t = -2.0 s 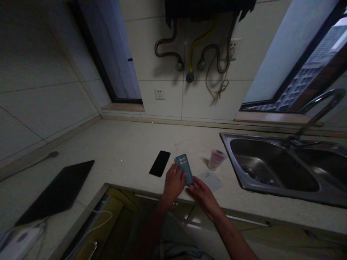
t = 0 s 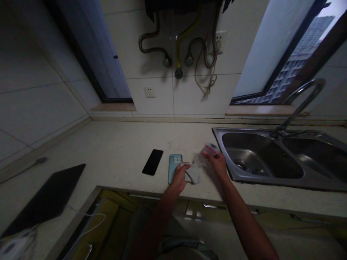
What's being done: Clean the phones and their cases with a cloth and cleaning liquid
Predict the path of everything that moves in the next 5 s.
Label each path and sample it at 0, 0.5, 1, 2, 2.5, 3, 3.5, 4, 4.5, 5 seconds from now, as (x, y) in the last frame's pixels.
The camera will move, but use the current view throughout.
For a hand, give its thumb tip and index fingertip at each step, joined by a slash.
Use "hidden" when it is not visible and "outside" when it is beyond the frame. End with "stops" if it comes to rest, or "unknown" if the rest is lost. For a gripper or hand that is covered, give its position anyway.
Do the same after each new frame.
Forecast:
clear cleaning liquid bottle with pink label: (206, 155) (208, 159) (206, 165) (212, 163) (214, 160) (206, 166) (203, 166) (208, 164) (208, 164) (204, 165)
left hand: (191, 165)/(188, 164) (196, 161)/(198, 160) (189, 159)/(194, 164) (184, 157)/(190, 161) (185, 169)/(185, 164) (185, 163)/(190, 162) (185, 164)/(194, 162) (187, 164)/(190, 163) (192, 165)/(192, 164) (196, 163)/(196, 162)
right hand: (203, 152)/(206, 149) (210, 156)/(209, 154) (204, 165)/(206, 161) (219, 161)/(219, 156) (224, 158)/(223, 156) (201, 170)/(205, 160) (197, 172)/(200, 160) (209, 167)/(209, 158) (204, 167)/(209, 158) (199, 168)/(204, 159)

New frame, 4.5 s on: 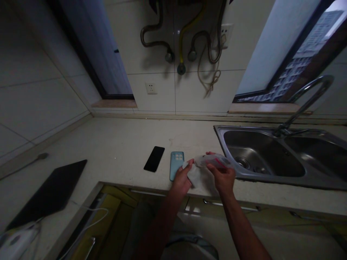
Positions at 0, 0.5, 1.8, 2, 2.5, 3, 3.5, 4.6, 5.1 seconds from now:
teal phone case: (176, 165) (176, 165) (176, 165) (176, 165) (176, 165) (176, 165) (184, 172) (178, 162) (177, 165)
small gray cloth: (194, 176) (194, 172) (184, 171) (185, 169) (183, 166) (191, 170) (192, 167) (179, 171) (186, 171)
clear cleaning liquid bottle with pink label: (211, 162) (207, 162) (216, 155) stops
left hand: (194, 163)/(194, 161) (198, 160)/(198, 159) (179, 159)/(182, 157) (181, 159)/(184, 157) (175, 161)/(174, 157) (171, 163)/(172, 164) (176, 160)/(186, 159) (171, 155)/(182, 154) (171, 156)/(183, 155)
right hand: (207, 164)/(212, 155) (201, 165)/(206, 156) (223, 164)/(226, 161) (188, 176)/(188, 168) (190, 167)/(188, 172) (197, 164)/(197, 168) (200, 159)/(199, 161) (174, 193)/(171, 178) (179, 192)/(179, 178)

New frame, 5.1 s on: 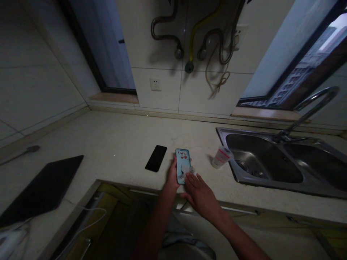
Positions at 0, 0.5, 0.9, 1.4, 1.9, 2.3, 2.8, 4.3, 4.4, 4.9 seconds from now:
teal phone case: (183, 166) (184, 171) (185, 167) (184, 171) (185, 172) (183, 172) (182, 171) (187, 179) (186, 178) (182, 174)
small gray cloth: (190, 173) (188, 156) (180, 165) (188, 180) (191, 160) (189, 157) (180, 189) (190, 167) (186, 169) (185, 167)
left hand: (175, 156)/(188, 156) (178, 159)/(186, 155) (179, 161)/(189, 160) (177, 160)/(187, 159) (181, 160)/(190, 160) (180, 160)/(186, 155) (175, 160)/(186, 159) (182, 161)/(188, 160) (179, 160)/(187, 161) (175, 159)/(187, 159)
right hand: (184, 194)/(184, 179) (175, 168)/(178, 156) (175, 184)/(174, 169) (187, 199)/(183, 191) (181, 177)/(185, 163) (174, 170)/(177, 158) (178, 207)/(173, 191) (196, 169)/(192, 162) (186, 178)/(183, 167) (183, 187)/(178, 173)

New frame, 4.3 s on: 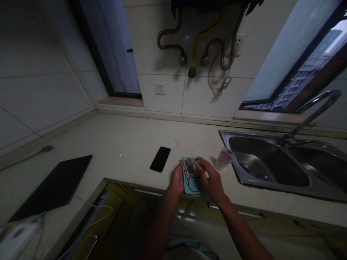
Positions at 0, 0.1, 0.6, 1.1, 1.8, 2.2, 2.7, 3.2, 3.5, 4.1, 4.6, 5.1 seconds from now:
teal phone case: (190, 176) (189, 176) (186, 172) (187, 175) (189, 180) (185, 171) (185, 172) (185, 171) (186, 172) (188, 176) (186, 171) (188, 177)
small gray cloth: (193, 167) (189, 168) (188, 166) (190, 163) (185, 174) (181, 182) (191, 184) (182, 181) (192, 180) (184, 159) (183, 160) (182, 161)
left hand: (185, 161)/(191, 160) (183, 160)/(190, 161) (178, 160)/(190, 160) (181, 160)/(191, 158) (177, 160)/(189, 157) (175, 160)/(187, 159) (175, 160)/(186, 157) (175, 161)/(186, 159) (176, 161)/(186, 158) (180, 160)/(188, 158) (177, 160)/(189, 160) (181, 161)/(189, 158)
right hand: (199, 169)/(195, 162) (189, 177)/(186, 166) (186, 186)/(182, 172) (189, 173)/(189, 162) (177, 174)/(175, 163) (183, 201)/(177, 185) (198, 190)/(189, 184) (187, 191)/(179, 188) (201, 187)/(192, 182) (186, 160)/(182, 157) (187, 185)/(179, 183) (185, 164)/(179, 163)

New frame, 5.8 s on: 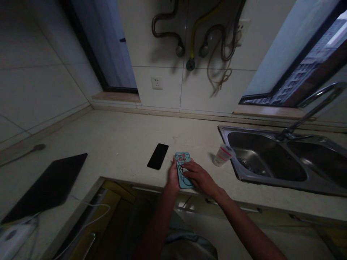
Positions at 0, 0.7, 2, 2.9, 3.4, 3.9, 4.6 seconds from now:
teal phone case: (184, 170) (188, 172) (194, 157) (194, 166) stops
white phone with black screen: (158, 156) (158, 156) (158, 156) (161, 153) (161, 155) (176, 157) (181, 155)
small gray cloth: (186, 155) (192, 153) hidden (205, 166) (204, 167) (209, 165) (175, 156)
left hand: (177, 158)/(188, 156) (180, 158)/(189, 157) (189, 156)/(193, 157) (169, 161)/(159, 149) (167, 158)/(159, 151) (177, 157)/(181, 152) (168, 151)/(186, 152)
right hand: (188, 176)/(182, 176) (192, 156)/(188, 155) (192, 168)/(188, 167) (206, 162)/(204, 163) (206, 163)/(204, 163) (209, 162)/(210, 157) (171, 177)/(169, 161)

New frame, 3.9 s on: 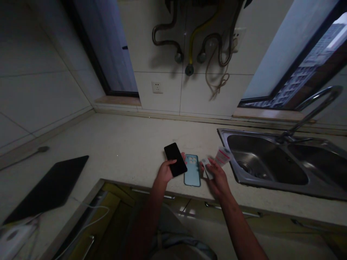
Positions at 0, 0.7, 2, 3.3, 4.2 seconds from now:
small gray cloth: (207, 168) (174, 158) (171, 160) hidden hidden
left hand: (176, 159)/(179, 154) (167, 153)/(184, 154) (166, 154)/(182, 154) (169, 156)/(183, 158) unknown
right hand: (207, 164)/(208, 159) (169, 179)/(168, 163) (167, 183)/(166, 164) (170, 185)/(176, 167) (168, 172)/(168, 157)

